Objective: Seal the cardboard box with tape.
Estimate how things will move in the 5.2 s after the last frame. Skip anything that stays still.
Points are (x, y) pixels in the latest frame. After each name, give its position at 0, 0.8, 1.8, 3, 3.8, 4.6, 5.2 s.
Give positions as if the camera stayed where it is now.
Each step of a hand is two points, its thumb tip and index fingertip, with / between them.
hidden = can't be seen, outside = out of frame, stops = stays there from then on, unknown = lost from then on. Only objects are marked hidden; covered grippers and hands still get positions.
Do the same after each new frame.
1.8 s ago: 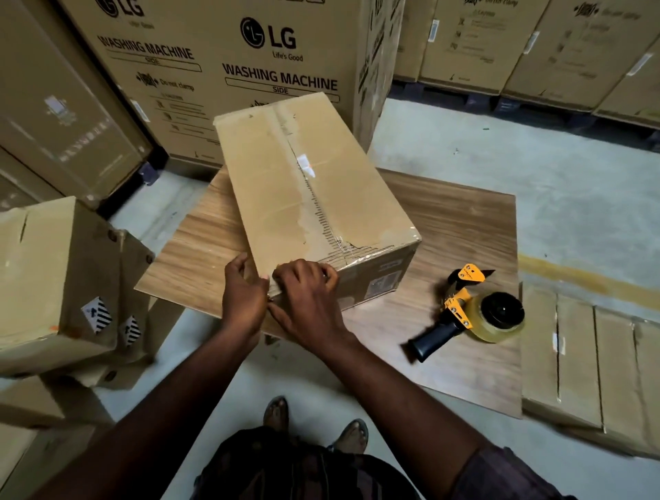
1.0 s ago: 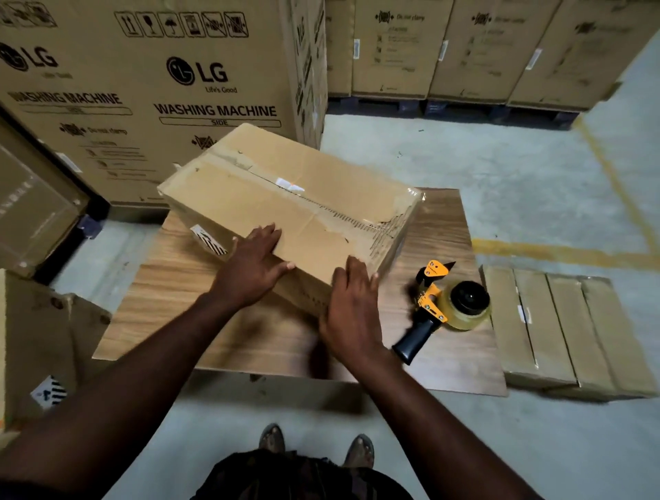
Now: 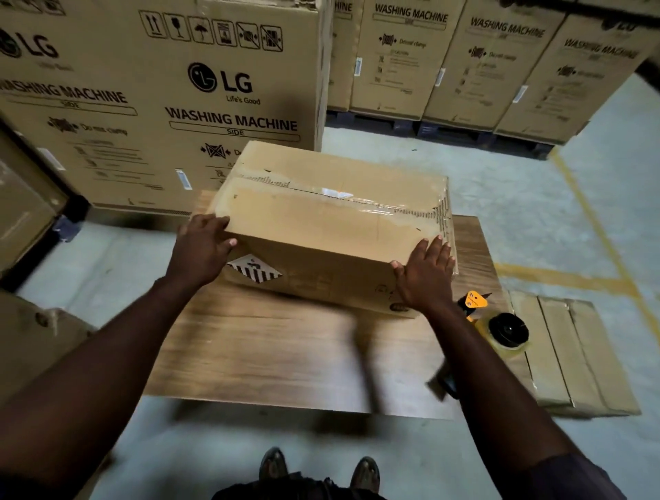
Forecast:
brown cardboard box with taped seam: (332, 216) (335, 211) (343, 222) (378, 234) (379, 239) (364, 211) (364, 211)
orange and black tape dispenser with tape roll: (493, 330) (493, 330) (493, 330) (493, 330) (492, 335) (513, 236) (404, 266)
left hand: (232, 242)/(224, 220) (262, 296)/(242, 252) (286, 271)/(270, 248) (348, 307)/(343, 283) (350, 310)/(343, 284) (421, 247)/(425, 260) (324, 297)/(347, 307)
right hand: (395, 260)/(429, 241) (308, 246)/(342, 225) (297, 293)/(321, 253) (415, 324)/(411, 294) (454, 339)/(459, 352) (451, 291)/(465, 282) (397, 303)/(404, 292)

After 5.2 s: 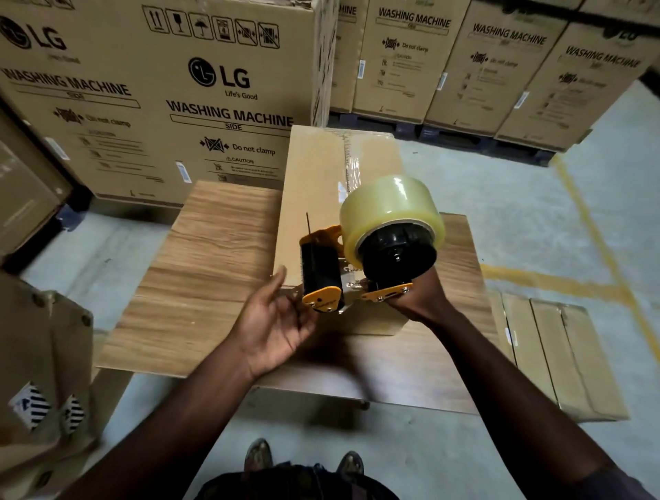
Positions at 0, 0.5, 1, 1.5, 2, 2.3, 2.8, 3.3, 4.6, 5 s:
brown cardboard box with taped seam: (330, 201) (330, 201) (330, 201) (330, 201) (330, 201) (330, 201) (343, 202) (345, 220) (353, 221) (357, 224)
orange and black tape dispenser with tape roll: (373, 247) (328, 259) (331, 254) (333, 254) (331, 256) (331, 255) (351, 263) (406, 262) (469, 281) (499, 289)
left hand: (293, 272)/(317, 284) (274, 284)/(287, 291) (247, 276)/(259, 278) (268, 301)/(274, 303) (267, 272)/(273, 277) (268, 267)/(269, 260) (279, 272)/(278, 263) (328, 309)/(333, 278) (394, 318)/(396, 272) (394, 316)/(398, 277)
right hand: (365, 283)/(373, 273) (357, 290)/(374, 292) (363, 280)/(377, 274) (366, 280)/(380, 269) (365, 279)/(379, 268) (367, 278)/(379, 271) (385, 287)/(406, 283) (431, 296)/(434, 301) (466, 302)/(469, 307) (499, 315)/(507, 324)

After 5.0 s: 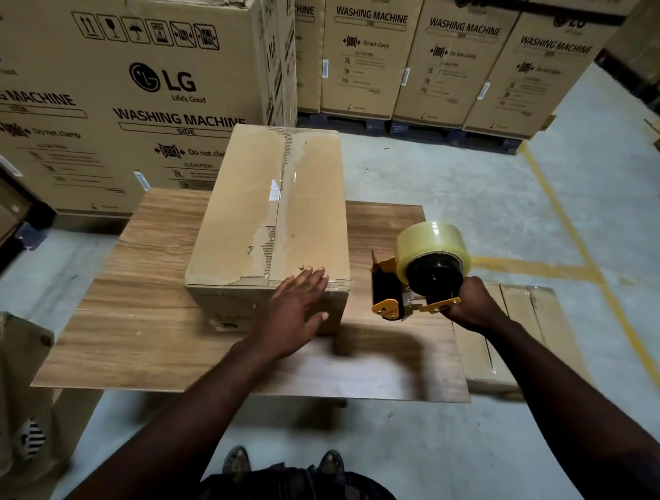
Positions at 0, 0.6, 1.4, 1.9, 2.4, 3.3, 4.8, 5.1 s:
brown cardboard box with taped seam: (275, 219) (276, 220) (275, 219) (274, 219) (270, 219) (269, 218) (260, 218) (260, 216)
orange and black tape dispenser with tape roll: (423, 273) (385, 287) (393, 312) stops
left hand: (325, 309)/(328, 269) (326, 311)/(324, 269) (324, 311)/(325, 271) (321, 318)/(323, 277) (326, 283)/(326, 275) (288, 290)/(290, 277) (245, 301)/(248, 278) (234, 299)/(247, 277)
right hand: (434, 300)/(443, 308) (408, 312)/(415, 316) (369, 320)/(384, 345) (339, 298)/(346, 285) (352, 283)/(353, 266) (321, 288)/(319, 281) (282, 296)/(281, 287) (280, 296)/(280, 287)

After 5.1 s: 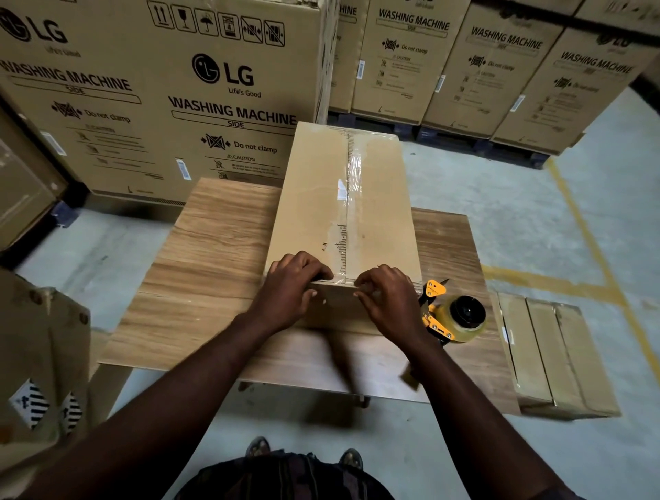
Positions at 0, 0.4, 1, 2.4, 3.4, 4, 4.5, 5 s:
brown cardboard box with taped seam: (345, 216) (343, 216) (339, 217) (335, 218) (345, 218) (352, 218) (359, 221) (365, 223)
left hand: (312, 295)/(329, 275) (290, 292)/(302, 276) (292, 293)/(302, 274) (270, 306)/(255, 267) (289, 307)/(296, 264) (318, 305)/(315, 268) (293, 314)/(299, 276) (307, 318)/(312, 282)
right hand: (357, 295)/(359, 287) (340, 292)/(343, 284) (318, 287)/(317, 275) (261, 283)/(284, 270) (285, 274)/(289, 255) (410, 295)/(431, 274) (397, 316)/(402, 282) (413, 318)/(406, 292)

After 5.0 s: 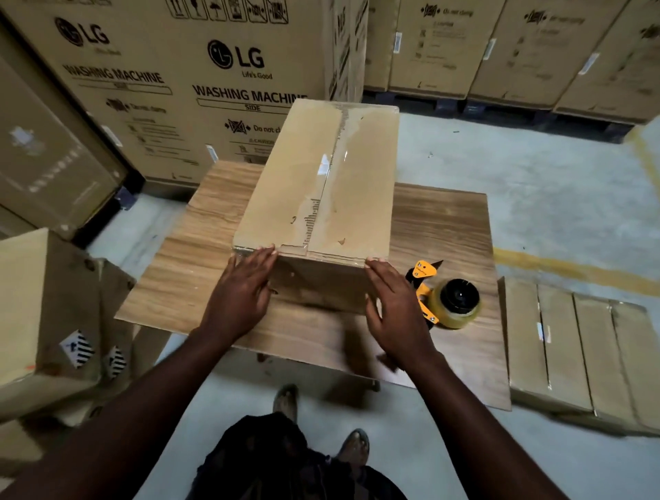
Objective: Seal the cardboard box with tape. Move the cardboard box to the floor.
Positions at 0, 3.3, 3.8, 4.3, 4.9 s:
brown cardboard box with taped seam: (325, 196) (421, 393) outside outside outside
left hand: (265, 287)/(275, 254) (351, 329)/(360, 324) outside/(534, 482) outside outside
right hand: (370, 294)/(367, 267) (557, 345)/(527, 336) outside outside outside

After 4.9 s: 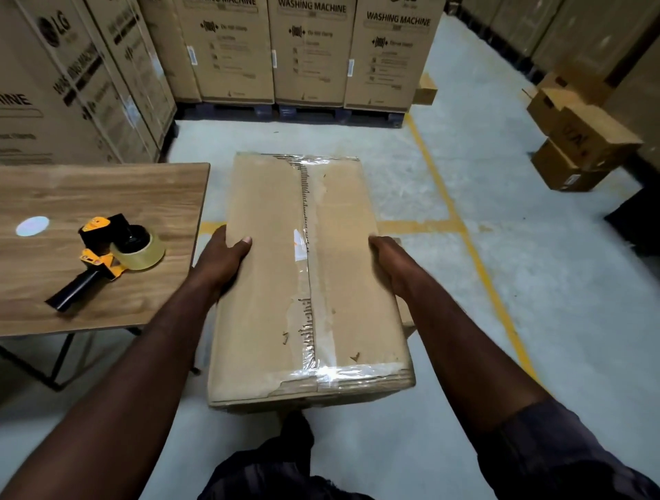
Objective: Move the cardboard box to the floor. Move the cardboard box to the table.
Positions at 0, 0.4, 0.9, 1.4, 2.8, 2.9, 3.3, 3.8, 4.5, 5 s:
brown cardboard box with taped seam: (307, 273) (303, 224) (309, 228) (313, 242) (330, 254) stops
left hand: (249, 236)/(244, 228) (257, 202)/(246, 195) (272, 214)/(264, 210) (286, 232)/(278, 229) (309, 252)/(301, 248) (311, 250)/(301, 248) (315, 259)/(303, 253) (312, 247)/(297, 244) (251, 295)/(233, 291) (41, 459)/(15, 461)
right hand: (370, 242)/(361, 256) (354, 206)/(346, 215) (350, 210)/(348, 216) (347, 235)/(347, 239) (362, 252)/(364, 253) (361, 253)/(364, 254) (356, 255)/(361, 259) (345, 240)/(351, 244) (267, 279)/(272, 281) (46, 415)/(57, 408)

